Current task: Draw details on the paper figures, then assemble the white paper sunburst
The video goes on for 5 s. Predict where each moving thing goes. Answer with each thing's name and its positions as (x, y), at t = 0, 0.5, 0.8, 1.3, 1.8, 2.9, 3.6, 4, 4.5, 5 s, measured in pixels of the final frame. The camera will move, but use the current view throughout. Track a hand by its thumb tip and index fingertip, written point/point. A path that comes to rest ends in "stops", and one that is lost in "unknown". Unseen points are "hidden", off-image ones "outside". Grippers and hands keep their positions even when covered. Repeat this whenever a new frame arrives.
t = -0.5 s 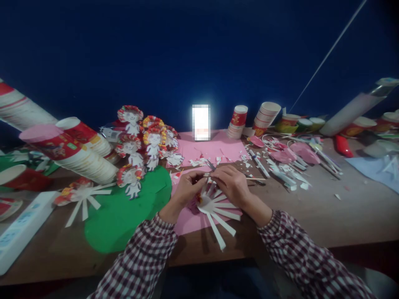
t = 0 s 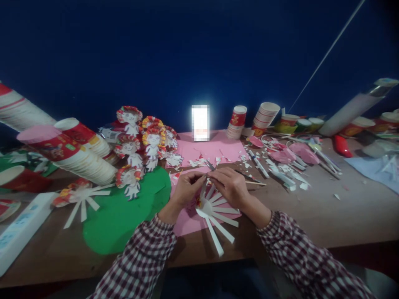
thin wooden stick: (248, 182) (249, 181) (250, 180) (248, 181) (249, 184) stops
left hand: (207, 177)/(208, 176) (206, 176)/(207, 178) (207, 176)/(206, 181) (206, 176)/(207, 179) (208, 179)/(209, 179) (209, 182)/(209, 183) (207, 185)/(208, 184) (209, 179)/(206, 186) (208, 179)/(208, 183) (207, 180)/(208, 180)
right hand: (212, 180)/(208, 175) (213, 181)/(208, 179) (213, 182)/(207, 179) (212, 180)/(208, 178) (211, 179)/(210, 180) (211, 181)/(210, 182) (211, 181)/(211, 185) (211, 181)/(211, 184) (210, 182)/(209, 182) (211, 181)/(209, 179)

